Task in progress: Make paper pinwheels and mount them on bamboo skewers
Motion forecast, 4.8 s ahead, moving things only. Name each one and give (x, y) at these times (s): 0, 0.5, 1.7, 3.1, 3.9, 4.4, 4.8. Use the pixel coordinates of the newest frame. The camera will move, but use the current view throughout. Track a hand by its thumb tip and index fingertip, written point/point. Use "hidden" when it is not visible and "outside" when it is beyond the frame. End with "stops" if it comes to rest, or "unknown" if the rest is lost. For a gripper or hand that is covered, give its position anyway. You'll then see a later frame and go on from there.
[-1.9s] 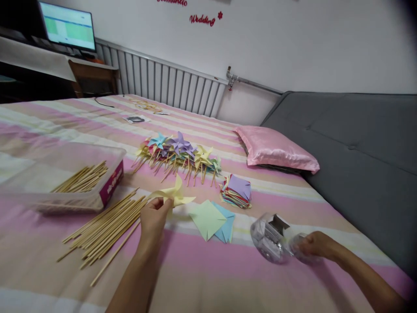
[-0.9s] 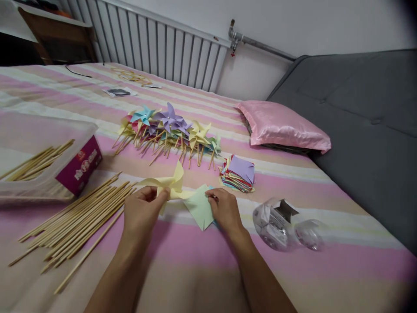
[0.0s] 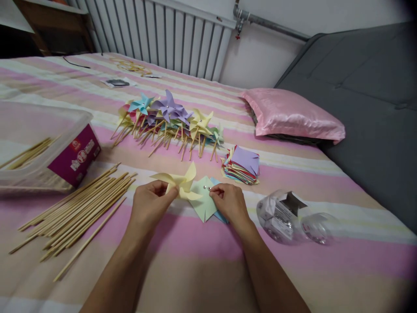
yellow paper pinwheel: (182, 184) (180, 185) (181, 184) (182, 186) (192, 191) stops
silver thumbtack: hidden hidden hidden (217, 190) (199, 201) (196, 198) (193, 202)
left hand: (179, 188)/(176, 196) (179, 188)/(175, 196) (179, 188)/(175, 196) (180, 189)/(175, 196) (191, 193)/(183, 201) (191, 194)/(185, 203) (192, 195)/(188, 202)
right hand: (214, 193)/(210, 193) (218, 189)/(214, 193) (221, 192)/(217, 191) (220, 190)/(218, 191) (201, 200)/(203, 199) (202, 200)/(197, 201) (198, 199)/(194, 201)

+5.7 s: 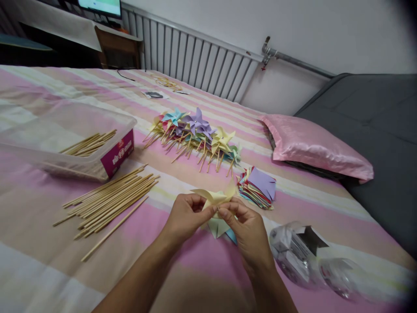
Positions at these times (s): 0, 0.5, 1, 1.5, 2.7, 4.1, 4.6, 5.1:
yellow paper pinwheel: (217, 200) (216, 200) (218, 201) (219, 202) (219, 204) (221, 214) stops
left hand: (221, 210)/(216, 213) (218, 208)/(211, 216) (215, 206)/(213, 215) (215, 208)/(214, 217) (220, 207)/(215, 212) (116, 194)/(122, 192) (122, 197)/(128, 195) (123, 195)/(129, 195)
right hand: (220, 209)/(217, 211) (219, 207)/(219, 212) (219, 207)/(218, 195) (218, 207)/(216, 195) (228, 202)/(216, 201) (221, 215)/(221, 198) (220, 214)/(217, 202) (220, 214)/(217, 201)

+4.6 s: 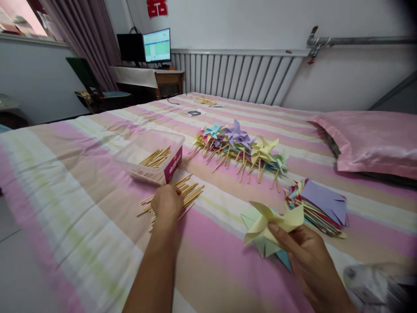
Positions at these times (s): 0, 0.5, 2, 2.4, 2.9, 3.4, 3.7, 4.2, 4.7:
yellow paper pinwheel: (271, 224) (271, 225) (280, 235) (279, 232) stops
left hand: (178, 197)/(182, 196) (179, 196)/(183, 195) (250, 217)/(256, 218) (251, 217)/(257, 219) (253, 217)/(257, 219) (252, 217)/(257, 219) (252, 218)/(257, 220) (251, 218)/(256, 221) (250, 218)/(252, 223)
right hand: (271, 225)/(266, 212) (271, 224)/(266, 211) (295, 237)/(296, 234) (292, 237)/(294, 235) (291, 237)/(294, 236) (290, 238)/(295, 238) stops

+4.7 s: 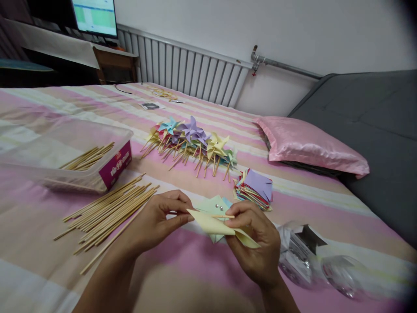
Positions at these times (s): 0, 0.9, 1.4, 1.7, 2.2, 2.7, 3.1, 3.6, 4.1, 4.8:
yellow paper pinwheel: (216, 224) (217, 224) (218, 224) (218, 225) (219, 224) (223, 208) (223, 185) (228, 187) (224, 178) (233, 182)
bamboo skewer: (205, 215) (206, 215) (204, 213) (203, 213) (197, 214) (202, 213) (206, 205) (221, 214) (221, 209) (224, 212)
silver thumbtack: hidden hidden hidden hidden hidden hidden (223, 184) (228, 186) (224, 177) (233, 181)
left hand: (194, 217)/(197, 221) (196, 216)/(198, 222) (193, 216)/(202, 217) (193, 216)/(202, 217) (196, 218)/(204, 219) (200, 217)/(202, 219) (208, 206)/(209, 207) (228, 214)/(227, 215) (228, 221)/(229, 224) (228, 222)/(231, 226)
right hand: (226, 228)/(229, 228) (227, 227)/(229, 227) (229, 225)/(231, 225) (228, 224)/(230, 224) (231, 224)/(233, 226) (229, 213)/(238, 197) (232, 207)/(233, 194) (221, 204)/(217, 205) (232, 200)/(232, 190) (258, 193)/(254, 195)

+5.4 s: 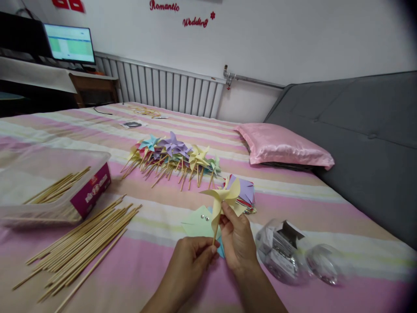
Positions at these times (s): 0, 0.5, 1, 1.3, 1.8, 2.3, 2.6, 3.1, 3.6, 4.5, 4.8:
yellow paper pinwheel: (223, 200) (224, 202) (202, 188) (209, 196) (220, 194) (211, 189) (222, 193) (216, 190) (221, 192) (220, 193) (201, 185)
bamboo skewer: (215, 237) (215, 238) (202, 222) (203, 219) (210, 223) (202, 216) (208, 221) (205, 217) (206, 220) (204, 220) (194, 213)
left hand: (216, 246)/(218, 265) (219, 249)/(215, 274) (211, 233)/(214, 241) (208, 234)/(210, 242) (211, 239)/(213, 246) (205, 233)/(207, 236) (206, 236)/(208, 244) (204, 233)/(207, 239) (204, 233)/(208, 233) (201, 232)/(205, 233) (194, 226)/(200, 232)
right hand: (224, 203)/(223, 202) (224, 204)/(223, 203) (213, 210)/(216, 205) (216, 212)/(222, 201) (224, 206)/(225, 202) (216, 210)/(218, 196) (231, 202)/(229, 197) (219, 207)/(216, 200) (228, 203)/(227, 197) (226, 205)/(226, 196) (236, 207)/(233, 194)

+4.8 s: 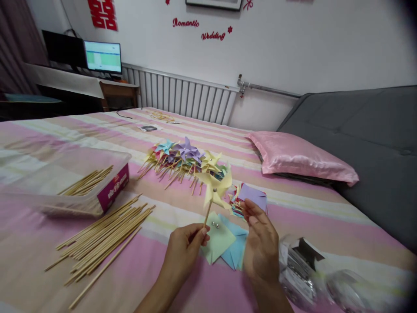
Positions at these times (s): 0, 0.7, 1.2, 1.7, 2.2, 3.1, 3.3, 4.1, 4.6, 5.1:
yellow paper pinwheel: (215, 190) (238, 207) (238, 218) (237, 216) (232, 226) (214, 196) (208, 189) (221, 197) (187, 180) (190, 184)
bamboo skewer: (207, 217) (220, 229) (217, 244) (216, 242) (211, 243) (206, 220) (203, 217) (211, 225) (195, 221) (199, 227)
silver thumbtack: (215, 190) hidden hidden hidden hidden (214, 196) (208, 189) (221, 197) (187, 180) (190, 184)
left hand: (207, 230)/(212, 236) (213, 238)/(216, 256) (210, 257)/(218, 257) (211, 253)/(219, 249) (205, 250)/(215, 247) (204, 236)/(211, 237) (207, 229)/(210, 227) (214, 236)/(217, 236) (203, 221)/(204, 219) (197, 218)/(194, 210)
right hand: (250, 215)/(247, 202) (239, 211)/(238, 205) (236, 219)/(238, 215) (234, 219)/(237, 215) (227, 222)/(231, 216) (234, 214)/(238, 200) (235, 210)/(234, 201) (246, 208)/(240, 216) (204, 237)/(205, 230) (197, 241)/(194, 244)

